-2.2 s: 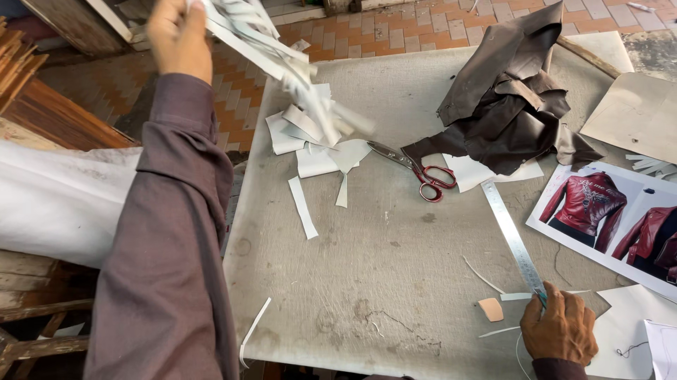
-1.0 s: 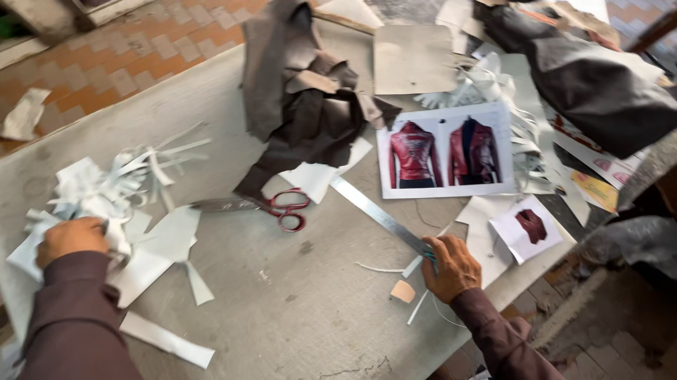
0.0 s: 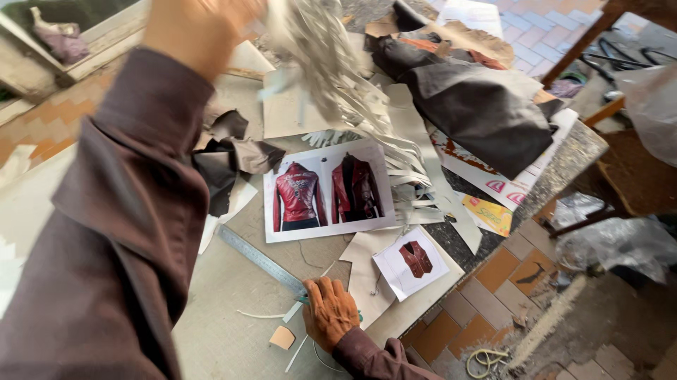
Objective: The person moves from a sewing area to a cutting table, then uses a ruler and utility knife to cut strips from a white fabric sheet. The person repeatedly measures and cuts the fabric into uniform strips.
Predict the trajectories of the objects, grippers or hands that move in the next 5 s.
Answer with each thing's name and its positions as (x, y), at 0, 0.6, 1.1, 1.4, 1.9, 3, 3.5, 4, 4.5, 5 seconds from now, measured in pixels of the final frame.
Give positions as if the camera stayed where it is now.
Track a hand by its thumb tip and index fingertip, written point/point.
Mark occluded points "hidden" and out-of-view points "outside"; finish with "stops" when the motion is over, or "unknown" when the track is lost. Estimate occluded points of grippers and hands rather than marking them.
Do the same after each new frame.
bundle of white fringe strips: (208, 149) (308, 145) stops
tapered white fabric piece: (2, 341) (2, 341) outside outside outside outside outside (1, 368) stops
long curved white fabric piece: outside outside outside outside outside (112, 360) (71, 287) (52, 302) stops
rectangular white fabric sheet: (227, 211) (227, 211) (227, 211) (227, 211) (227, 211) (227, 211) (227, 211) (224, 218) (204, 197) outside
teal utility knife: (305, 297) (287, 307) (288, 304) (293, 303) (294, 303) (294, 304) (293, 302) (297, 301) (293, 303) (283, 315)
right hand: (306, 302)/(301, 274) (305, 295)/(301, 276) (312, 282)/(311, 268) (316, 284)/(317, 271) (319, 280)/(320, 275) (317, 291)/(314, 275) (317, 295)/(314, 278) (317, 296)/(316, 280) (312, 295)/(312, 279) (302, 292)/(306, 275)

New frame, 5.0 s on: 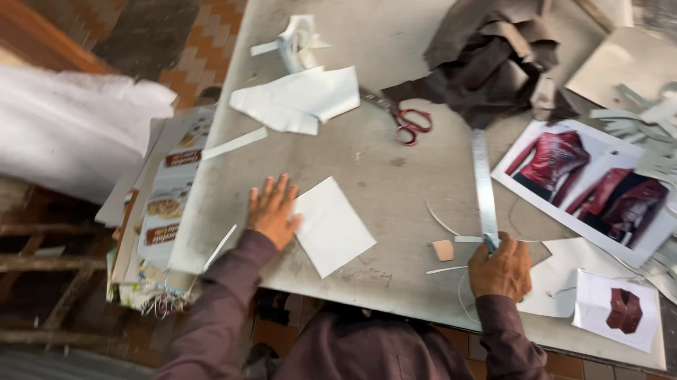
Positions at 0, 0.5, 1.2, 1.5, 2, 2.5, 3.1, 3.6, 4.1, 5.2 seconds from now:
rectangular white fabric sheet: (330, 226) (330, 227) (333, 228) (330, 226) (329, 229) (331, 224) (322, 234) stops
steel ruler: (484, 188) (484, 188) (484, 188) (487, 193) (477, 180) (448, 172) (431, 177) (341, 230) (350, 236) (354, 242)
teal utility knife: (491, 246) (500, 272) (498, 256) hidden hidden hidden (493, 272) stops
peach tailor's chalk: (443, 250) hidden hidden hidden hidden hidden hidden hidden hidden (392, 222)
left hand: (306, 215)/(303, 179) (354, 252)/(343, 203) (346, 245)/(337, 207) (358, 269)/(355, 228) (318, 267)/(315, 256) (351, 261)/(356, 253) (292, 246)/(296, 241) (354, 243)/(326, 199) (356, 251)/(329, 198) (357, 252)/(332, 202)
right hand: (484, 244)/(499, 235) (441, 251)/(446, 231) (498, 252)/(515, 245) (479, 231)/(507, 231) (482, 217)/(497, 217) (470, 181)/(479, 179) (428, 214)/(439, 222) (365, 275)/(379, 257) (370, 288)/(377, 270) (392, 225)/(398, 209)

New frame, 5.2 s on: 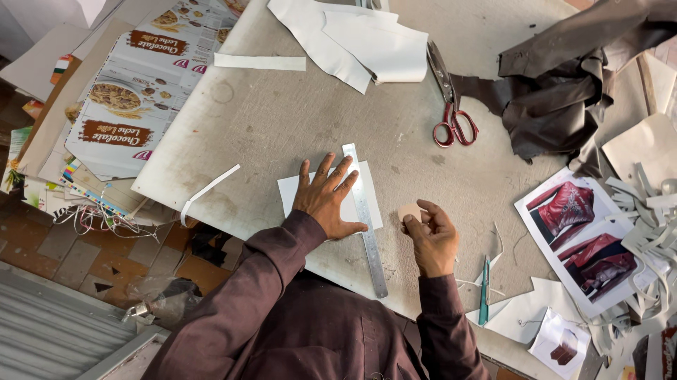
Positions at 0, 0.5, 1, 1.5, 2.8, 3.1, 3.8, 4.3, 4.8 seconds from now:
rectangular white fabric sheet: (329, 201) (329, 201) (329, 201) (329, 201) (334, 200) (340, 207) (326, 182) stops
steel ruler: (365, 221) (364, 220) (364, 221) (365, 222) (363, 207) (368, 215) (380, 231) (359, 219) (361, 219)
peach tailor's chalk: (409, 213) (393, 201) (386, 231) (373, 182) hidden hidden hidden hidden hidden
left hand: (365, 232)/(354, 171) (362, 233)/(351, 174) (361, 233)/(353, 173) (362, 232)/(353, 172) (353, 194)/(346, 159) (358, 184)/(343, 168) (318, 187)/(300, 141) (356, 215)/(350, 163) (358, 221)/(351, 167)
right hand: (409, 217)/(418, 202) (392, 203)/(400, 190) (389, 231)/(392, 221) (374, 181)/(383, 168) (371, 259)/(389, 260) (375, 265)/(384, 267) (394, 264)/(392, 265) (359, 272)/(376, 254) (364, 275)/(376, 256)

